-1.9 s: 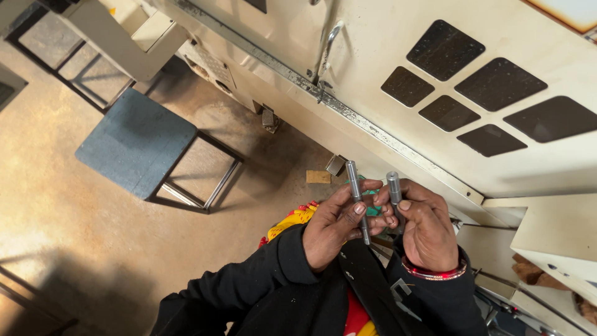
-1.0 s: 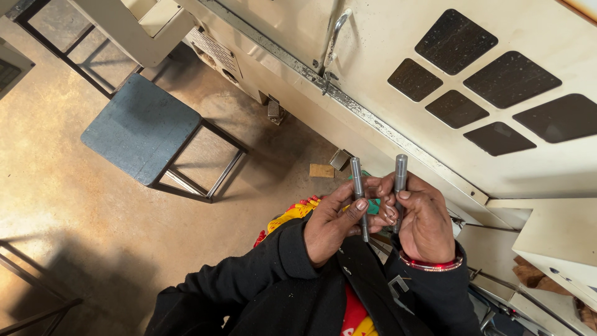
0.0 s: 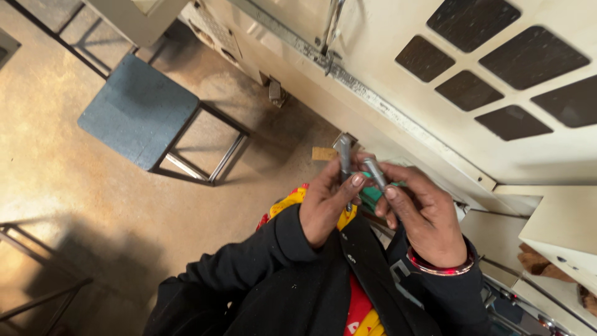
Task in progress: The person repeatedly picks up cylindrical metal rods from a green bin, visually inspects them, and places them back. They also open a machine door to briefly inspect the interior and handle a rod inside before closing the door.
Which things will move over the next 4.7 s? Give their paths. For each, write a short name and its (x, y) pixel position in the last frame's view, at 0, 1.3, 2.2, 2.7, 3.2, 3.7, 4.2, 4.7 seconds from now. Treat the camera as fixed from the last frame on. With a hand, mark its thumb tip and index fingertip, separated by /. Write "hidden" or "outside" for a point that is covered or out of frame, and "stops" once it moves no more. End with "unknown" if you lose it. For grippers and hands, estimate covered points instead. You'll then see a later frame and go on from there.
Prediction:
steel rod: (382, 184) (363, 217) (362, 216) (363, 220) (362, 216) (366, 207) (383, 181) (388, 180)
left hand: (357, 180)/(367, 160) (367, 173)/(378, 175) (373, 172)/(379, 178) (376, 170)/(383, 178) (379, 169)/(382, 177) (372, 163)/(373, 167) (381, 190)/(377, 174) (382, 191)/(379, 176)
right hand: (390, 191)/(381, 168) (376, 209)/(369, 193) (377, 209)/(372, 198) (378, 203)/(374, 196) (373, 208)/(374, 198) (366, 221)/(367, 202) (380, 200)/(389, 183) (387, 200)/(394, 183)

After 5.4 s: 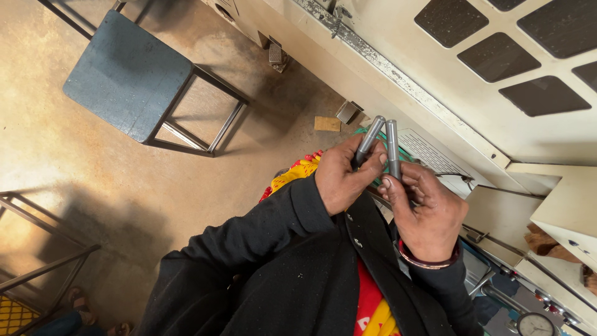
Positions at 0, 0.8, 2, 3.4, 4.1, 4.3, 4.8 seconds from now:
steel rod: (365, 147) (376, 155) (411, 169) hidden hidden hidden hidden
steel rod: (394, 161) (399, 166) (420, 170) hidden hidden hidden hidden
left hand: (382, 159)/(381, 158) (368, 136)/(404, 127) (403, 178)/(423, 163) (462, 187)/(466, 188) (462, 218)/(460, 215) (455, 209)/(453, 206) (443, 227)/(445, 217)
right hand: (390, 180)/(394, 166) (402, 178)/(389, 167) (408, 187)/(414, 177) outside outside outside outside

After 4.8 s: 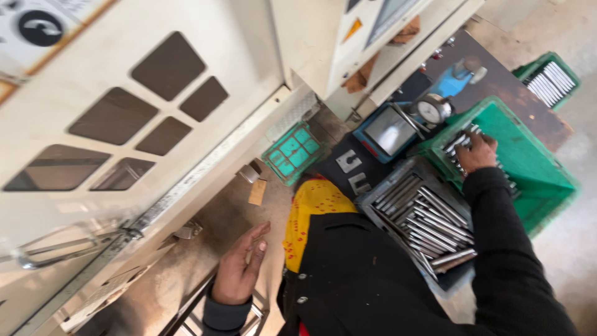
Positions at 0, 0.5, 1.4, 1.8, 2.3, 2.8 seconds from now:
left hand: (262, 245)/(263, 228) (282, 275)/(274, 256) (256, 315)/(246, 297) (199, 310)/(195, 292) outside outside
right hand: (456, 144)/(463, 128) (450, 124)/(452, 122) (373, 171)/(398, 153) (368, 166)/(393, 146) (364, 166)/(392, 148) (363, 167)/(389, 149)

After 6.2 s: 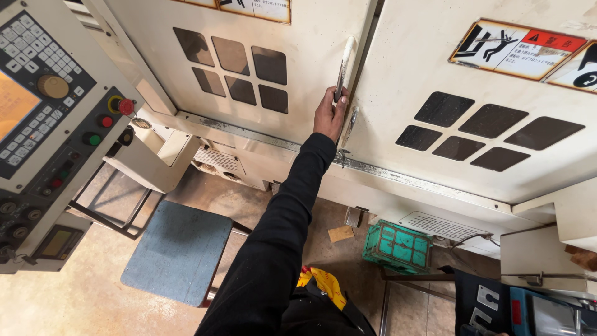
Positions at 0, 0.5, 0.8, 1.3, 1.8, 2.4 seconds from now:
left hand: (344, 95)/(345, 92) (344, 96)/(344, 92) (346, 96)/(346, 93) (342, 103)/(346, 92) (337, 112)/(345, 91) (340, 117)/(336, 85)

